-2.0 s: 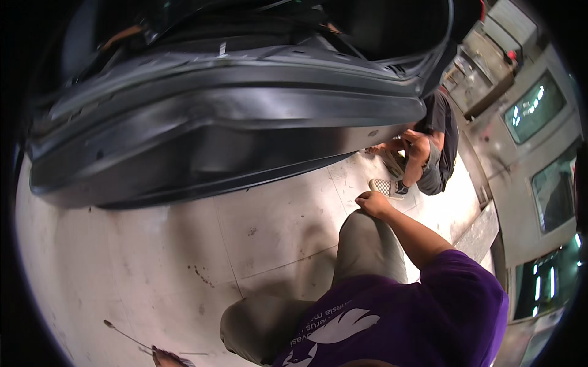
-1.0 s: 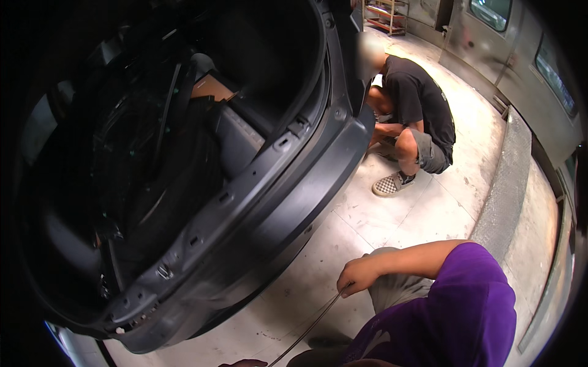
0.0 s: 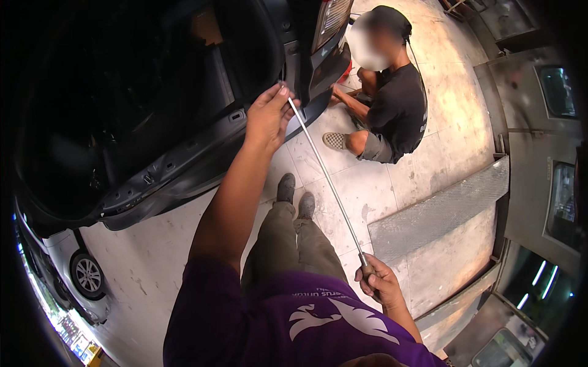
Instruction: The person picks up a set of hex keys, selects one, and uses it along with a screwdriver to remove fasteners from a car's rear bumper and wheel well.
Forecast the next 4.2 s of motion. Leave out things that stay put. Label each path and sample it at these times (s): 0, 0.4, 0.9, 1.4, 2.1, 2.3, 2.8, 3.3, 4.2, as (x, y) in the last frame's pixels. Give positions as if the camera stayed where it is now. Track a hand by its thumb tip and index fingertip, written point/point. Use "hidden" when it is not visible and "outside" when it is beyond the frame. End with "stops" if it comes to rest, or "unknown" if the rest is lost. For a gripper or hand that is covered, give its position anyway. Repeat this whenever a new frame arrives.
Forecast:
long wooden-handled screwdriver: (332, 186) (339, 150) (349, 152) (355, 152) (374, 186) (358, 236) (278, 253) (244, 253) (214, 240)
left hand: (286, 91)/(286, 87) (300, 60)/(299, 56) (299, 57)/(304, 56) (308, 60)/(308, 60) (314, 92)/(319, 94) (330, 202)/(316, 183) (294, 255)/(295, 246) (259, 248)/(254, 247) (230, 238)/(228, 236)
right hand: (371, 276)/(362, 254) (380, 254)/(370, 233) (398, 242)/(380, 225) (395, 253)/(394, 231) (408, 251)/(405, 237) (396, 272)/(393, 262) (341, 234)/(343, 229) (354, 246)/(357, 241) (316, 178)/(317, 165)

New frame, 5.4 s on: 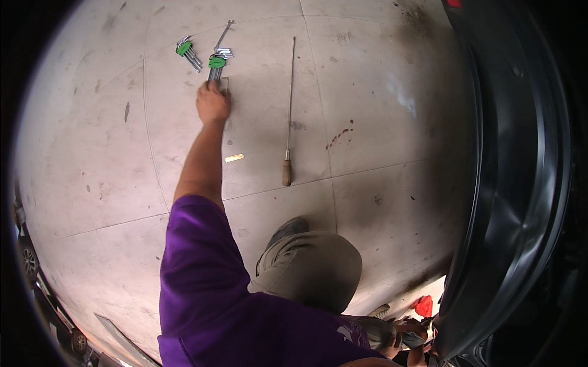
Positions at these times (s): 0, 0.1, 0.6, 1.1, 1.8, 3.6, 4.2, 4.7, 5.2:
hex key set in green and black holder: (217, 66) (217, 66) (208, 71) (220, 76) (249, 110) (431, 334) (433, 340) (441, 334) (443, 341)
thin dark hex key: (228, 95) (228, 95) (228, 95) (230, 98) (233, 108) (288, 177) stops
left hand: (222, 90)/(216, 83) (205, 88)/(197, 86) (209, 84)/(200, 86) (226, 93)/(217, 95) (236, 124)/(232, 130) (419, 324)/(426, 305) (428, 328)/(434, 313) (441, 323)/(447, 311) (434, 330)/(444, 317)
right hand: (395, 335)/(397, 331) (398, 332)/(401, 327) (394, 336)/(398, 331) (391, 339)/(396, 333) (386, 339)/(392, 334) (419, 329)/(426, 318) (429, 338)/(432, 326) (424, 343)/(435, 331) (415, 340)/(435, 328)

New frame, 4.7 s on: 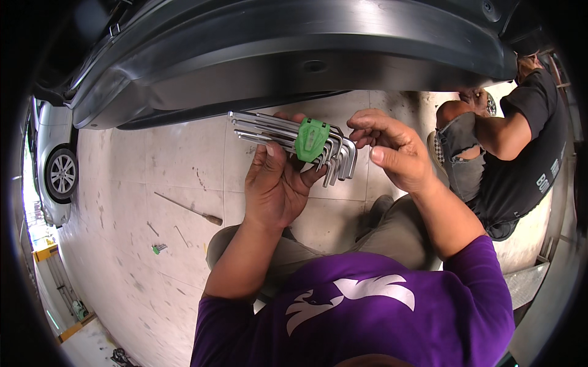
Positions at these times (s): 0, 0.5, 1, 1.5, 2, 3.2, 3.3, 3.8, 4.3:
hex key set in green and black holder: (301, 139) (311, 141) (321, 148) (316, 150) (309, 147) (302, 158) (301, 158) (300, 153) (300, 151)
left hand: (269, 143)/(282, 114) (297, 151)/(292, 119) (317, 144)/(309, 135) (304, 139)/(302, 133) (304, 136)/(302, 130) (294, 140)/(306, 137) (295, 139)/(300, 134) (286, 133)/(295, 131) (287, 134)/(292, 132)
right hand: (375, 156)/(356, 123) (345, 180)/(338, 127) (341, 158)/(325, 153) (340, 148)/(315, 156) (324, 159)/(314, 146) (335, 147)/(323, 140) (328, 148)/(322, 147) (324, 148)/(328, 156) (329, 158)/(334, 153)

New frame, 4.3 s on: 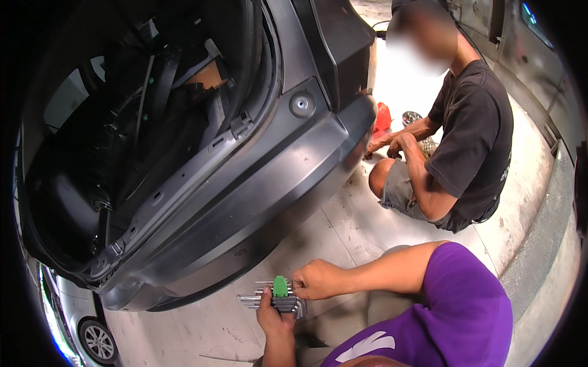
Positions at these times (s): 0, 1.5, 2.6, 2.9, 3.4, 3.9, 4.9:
hex key set in green and black holder: (278, 296) (273, 292) (274, 291) (274, 290) (277, 290) (262, 295) (269, 300)
silver hex key: hidden (294, 285) outside outside outside (295, 241) (285, 296)
left hand: (265, 289)/(268, 285) (260, 283)/(259, 282) (261, 281)/(261, 281) (261, 281)/(260, 278) (262, 281)/(264, 278) (246, 285)/(250, 282) (249, 293)/(255, 288)
right hand: (297, 292)/(301, 286) (317, 288)/(318, 283) outside outside outside (305, 233)/(311, 234) (305, 296)/(291, 293)

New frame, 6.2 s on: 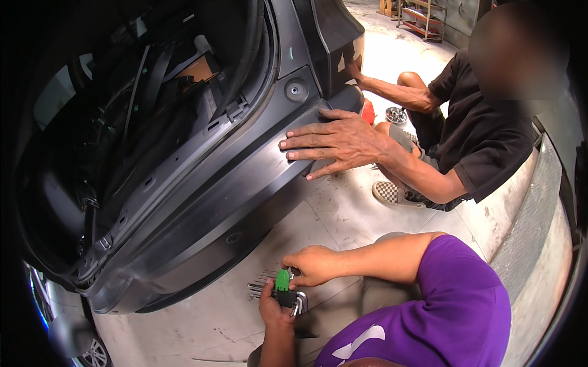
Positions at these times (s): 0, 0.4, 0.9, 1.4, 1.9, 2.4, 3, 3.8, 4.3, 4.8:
hex key set in green and black holder: (282, 291) (286, 288) (288, 286) (306, 289) (318, 276) (308, 278) (297, 284) (298, 283) (295, 285) (245, 312)
left hand: (268, 279)/(275, 280) (272, 279)/(280, 278) (273, 277)/(281, 276) (277, 275)/(284, 274) (278, 269)/(288, 267) (288, 274)/(297, 273) (296, 273)/(302, 271) (293, 275)/(301, 274) (288, 278)/(294, 277) (252, 325)/(251, 322)
right hand: (293, 287)/(288, 268) (294, 287)/(290, 269) (294, 285)/(291, 267) (293, 284)/(286, 271) (299, 284)/(287, 273) (308, 289)/(297, 280) (313, 288)/(293, 278) (268, 244)/(258, 190) (269, 244)/(249, 203) (292, 280)/(274, 273)

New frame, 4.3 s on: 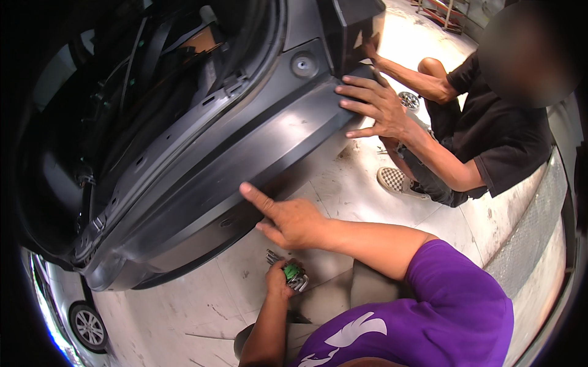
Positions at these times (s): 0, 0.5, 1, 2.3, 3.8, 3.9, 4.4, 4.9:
hex key set in green and black holder: (290, 272) (240, 291) (269, 358) (258, 362) (258, 362) (258, 362) (258, 362) hidden
left hand: (285, 259)/(292, 258) (247, 302)/(246, 299) (276, 356)/(277, 359) (185, 269)/(188, 239) (177, 260)/(183, 239) (178, 260)/(184, 239) (173, 268)/(180, 245) (172, 265)/(175, 247)
right hand: (266, 229)/(246, 186) (287, 266)/(270, 257) (233, 235)/(215, 230) (159, 198)/(165, 172) (113, 236)/(107, 223) (114, 235)/(109, 222) (112, 245)/(108, 233) (138, 294)/(137, 287)

